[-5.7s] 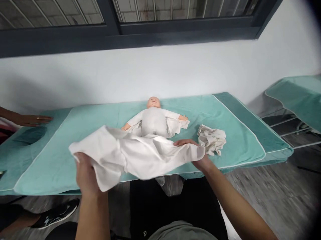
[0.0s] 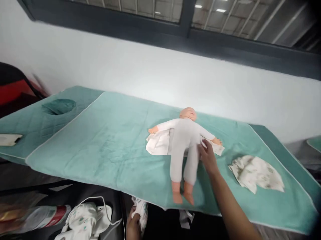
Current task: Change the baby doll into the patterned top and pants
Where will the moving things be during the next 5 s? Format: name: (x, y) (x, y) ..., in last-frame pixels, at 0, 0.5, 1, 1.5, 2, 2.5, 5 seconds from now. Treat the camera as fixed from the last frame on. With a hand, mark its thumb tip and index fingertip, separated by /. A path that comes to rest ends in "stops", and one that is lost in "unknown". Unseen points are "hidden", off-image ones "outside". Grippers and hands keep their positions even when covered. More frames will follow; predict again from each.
patterned baby pants: (256, 173) (256, 173) (256, 173) (256, 173) (251, 169) (266, 181) (213, 162)
white garment with teal print: (140, 211) (209, 190) (243, 164) (194, 177) (200, 228) hidden hidden
left hand: (141, 217)/(142, 212) (208, 185)/(197, 167) (204, 155)/(200, 150) (168, 175)/(158, 166) unknown
right hand: (198, 150)/(204, 141) (225, 197)/(214, 176) (278, 173)/(283, 159) (241, 188)/(237, 170) (261, 174)/(258, 168) (241, 177)/(244, 169) (198, 185)/(197, 179)

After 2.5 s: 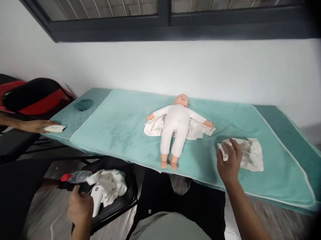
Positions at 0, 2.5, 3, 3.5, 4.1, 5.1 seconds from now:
baby doll: (178, 120) (178, 120) (178, 120) (178, 120) (178, 120) (151, 119)
patterned baby top: (195, 130) (195, 130) (195, 130) (195, 130) (195, 130) (126, 128)
patterned baby pants: (244, 153) (206, 143) stops
right hand: (220, 150)/(223, 143) (188, 160)/(187, 155) (188, 159)/(185, 156) (199, 150)/(198, 144) (163, 117)/(162, 116) (127, 121)/(129, 117)

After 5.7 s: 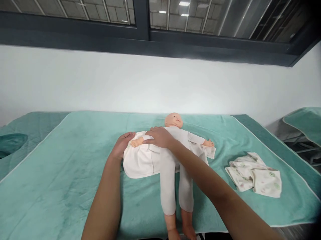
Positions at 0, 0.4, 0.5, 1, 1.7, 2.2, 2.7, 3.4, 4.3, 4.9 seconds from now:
baby doll: (175, 141) (179, 140) (180, 141) (180, 141) (178, 145) (179, 145) (174, 150) (171, 153) (161, 162) (163, 161)
patterned baby top: (143, 160) (142, 157) (143, 157) (147, 155) (155, 150) (162, 147) (200, 154) (199, 154) (184, 167) (196, 157)
left hand: (135, 134)/(134, 136) (132, 134)/(130, 135) (132, 133)/(130, 133) (141, 135)/(142, 135) (154, 134)/(152, 134) (163, 124)/(161, 125) (175, 128)/(174, 128) (191, 141)/(194, 130) (175, 143)/(180, 143) (178, 144)/(181, 143)
right hand: (143, 143)/(146, 138) (150, 140)/(154, 136) (151, 140)/(156, 136) (151, 137)/(156, 134) (182, 130)/(181, 131) (190, 137)/(191, 147) (180, 146)/(177, 140) (179, 159)/(172, 147) (196, 153)/(199, 152) (212, 137)/(213, 139)

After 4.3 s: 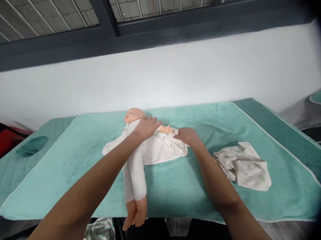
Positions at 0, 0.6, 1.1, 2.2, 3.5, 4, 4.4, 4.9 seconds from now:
baby doll: (133, 141) (136, 141) (145, 142) (159, 141) (112, 224) stops
patterned baby top: (161, 148) (166, 139) (158, 137) (158, 136) (111, 217) stops
patterned baby pants: (243, 166) (243, 166) (243, 166) (243, 166) (214, 110) (185, 150) (195, 168) (188, 163)
left hand: (150, 126)/(157, 126) (154, 127)/(159, 127) (157, 118)/(158, 110) (151, 130)/(156, 130) (201, 160)/(201, 152) (176, 156)/(181, 136) (171, 171)/(174, 145) (150, 164)/(155, 156)
right hand: (175, 136)/(180, 136) (186, 121)/(188, 123) (157, 143)/(154, 129) (174, 138)/(176, 129) unknown

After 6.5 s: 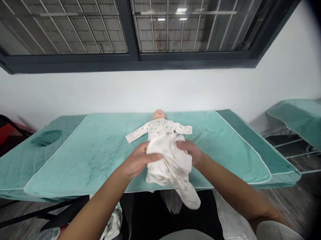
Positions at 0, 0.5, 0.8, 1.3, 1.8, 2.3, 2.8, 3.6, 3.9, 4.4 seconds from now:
patterned baby pants: (171, 163) (166, 173) (162, 173) (165, 200) (165, 191) (162, 179) (163, 172) (155, 168) (154, 166) (152, 165)
left hand: (161, 157)/(162, 152) (166, 162)/(169, 155) (165, 151)/(167, 147) (167, 187)/(168, 182) (166, 178)/(165, 180) (166, 158)/(163, 160) (163, 145)/(162, 146) (142, 141)/(141, 137) (142, 147)/(139, 132) (146, 150)/(147, 140)
right hand: (174, 148)/(166, 153) (177, 152)/(163, 154) (170, 163)/(164, 162) (169, 184)/(167, 185) (170, 177)/(169, 178) (172, 158)/(171, 157) (169, 141)/(167, 142) (164, 141)/(165, 141) (159, 137)/(161, 140) (152, 141)/(151, 142)

